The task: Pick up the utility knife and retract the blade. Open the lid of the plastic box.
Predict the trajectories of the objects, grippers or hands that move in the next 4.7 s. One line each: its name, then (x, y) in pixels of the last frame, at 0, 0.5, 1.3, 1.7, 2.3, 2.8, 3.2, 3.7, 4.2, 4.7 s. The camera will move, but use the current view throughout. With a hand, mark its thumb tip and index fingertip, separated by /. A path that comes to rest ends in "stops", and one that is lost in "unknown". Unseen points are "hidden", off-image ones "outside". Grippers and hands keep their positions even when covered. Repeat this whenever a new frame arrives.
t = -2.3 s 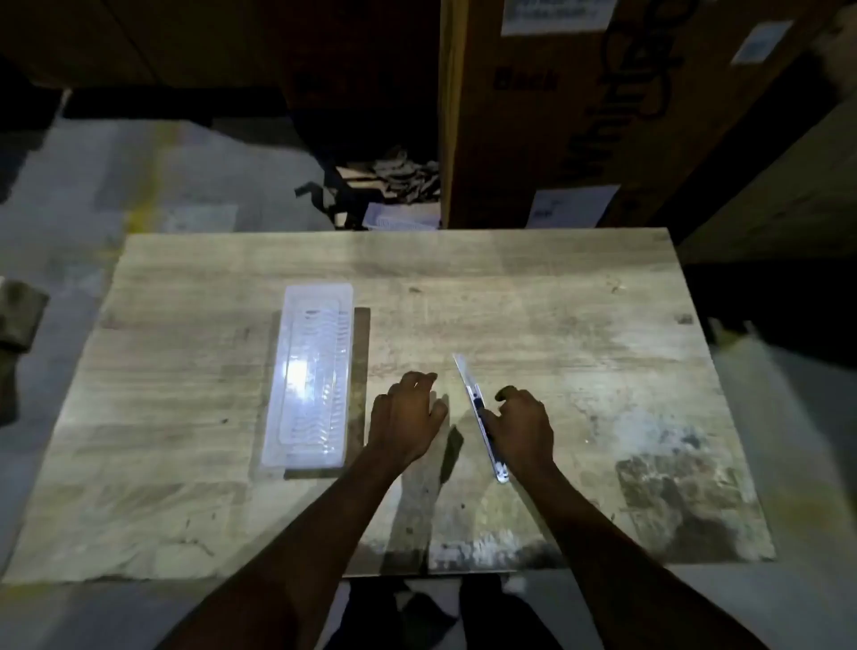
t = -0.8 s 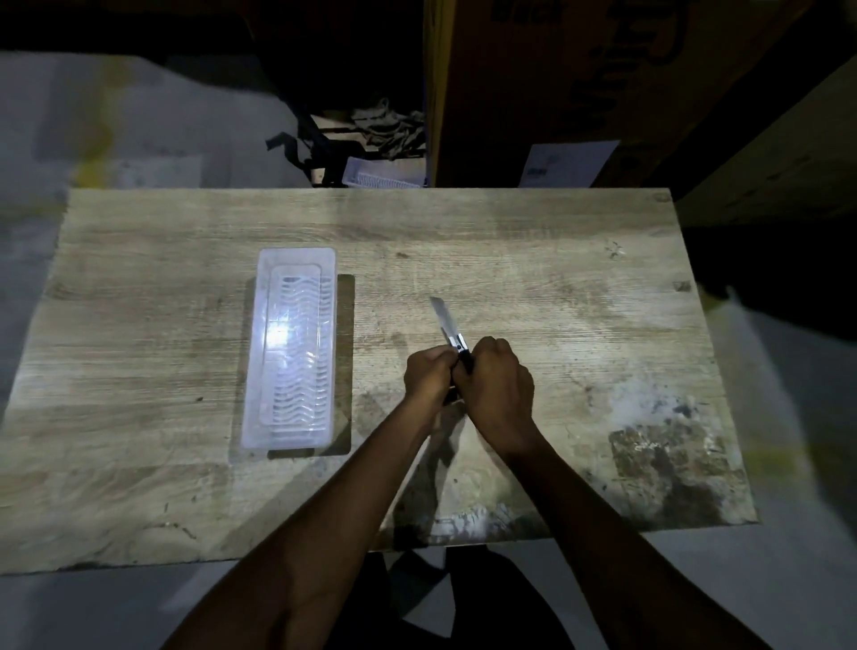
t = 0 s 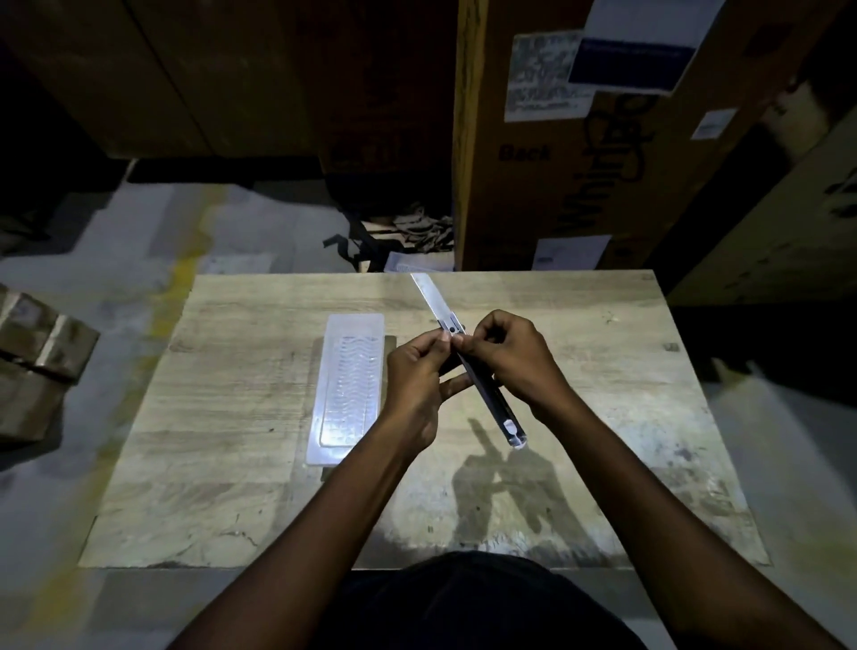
silver and black utility knife: (477, 371) (446, 355) (463, 352) (470, 359) (475, 350) (484, 346) (492, 359) (520, 406) (510, 415) (510, 417)
left hand: (449, 334)/(468, 340) (408, 314)/(425, 310) (422, 312)/(435, 304) (427, 315)/(442, 311) (438, 310)/(452, 295) (463, 310)/(469, 295) (468, 322)/(478, 314) (432, 385)/(423, 363) (361, 443)/(355, 399) (358, 440)/(354, 402)
right hand: (451, 334)/(475, 349) (445, 352)/(467, 380) (481, 373)/(479, 398) (487, 374)/(482, 391) (504, 379)/(502, 355) (499, 372)/(497, 371) (506, 386)/(501, 386) (523, 425)/(528, 420) (508, 427)/(512, 422) (511, 430)/(516, 430)

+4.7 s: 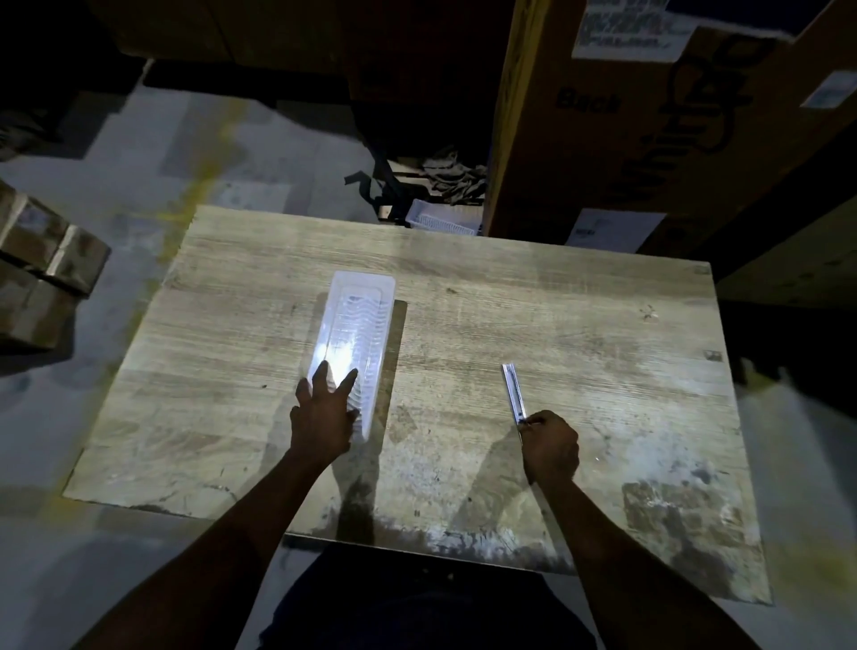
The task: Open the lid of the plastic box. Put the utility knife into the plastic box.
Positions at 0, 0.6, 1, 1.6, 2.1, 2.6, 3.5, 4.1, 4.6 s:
silver and black utility knife: (518, 409) (517, 410) (517, 410) (517, 410) (517, 410) (516, 406) (508, 399) (370, 371) (371, 405)
clear plastic box with hinged lid: (351, 352) (356, 363) (369, 389) (354, 404) (369, 393) (373, 391) (371, 390) (359, 390) (351, 383)
left hand: (352, 414)/(352, 372) (327, 425)/(331, 395) (363, 448)/(347, 414) (350, 445)/(343, 417) (341, 444)/(335, 418) (336, 449)/(334, 422) (338, 445)/(335, 421) (344, 443)/(342, 411) (346, 446)/(339, 429)
right hand: (518, 425)/(523, 425) (374, 421)/(382, 384) (381, 489)/(388, 453) (380, 470)/(394, 428) (486, 473)/(487, 480) (506, 414)/(515, 417) (498, 397)/(513, 401) (359, 371)/(372, 373) (364, 402)/(379, 405)

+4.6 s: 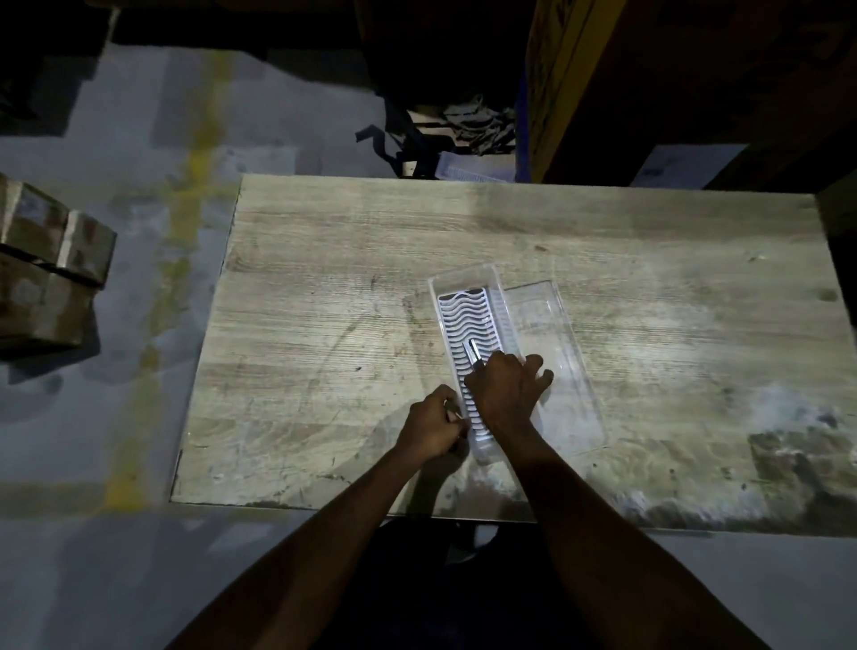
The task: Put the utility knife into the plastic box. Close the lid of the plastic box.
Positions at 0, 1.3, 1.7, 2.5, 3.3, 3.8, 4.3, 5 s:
silver and black utility knife: (483, 379) (490, 392) (490, 392) (490, 392) (490, 392) (490, 390) (477, 383) (424, 366)
clear plastic box with hinged lid: (477, 359) (487, 365) (491, 364) (492, 351) (488, 361) (489, 362) (478, 350) (425, 340)
left hand: (469, 424)/(460, 408) (464, 424)/(458, 393) (466, 423)/(451, 389) (466, 424)/(460, 397) (475, 433)/(462, 402) (478, 448)/(455, 399) (455, 432)/(442, 388) (410, 402)/(376, 351)
right hand: (476, 376)/(490, 378) (604, 421)/(611, 415) (616, 353)/(615, 333) (481, 427)/(487, 406) (522, 420)/(514, 411) (544, 435)/(550, 431) (522, 411)/(523, 363) (478, 392)/(489, 352)

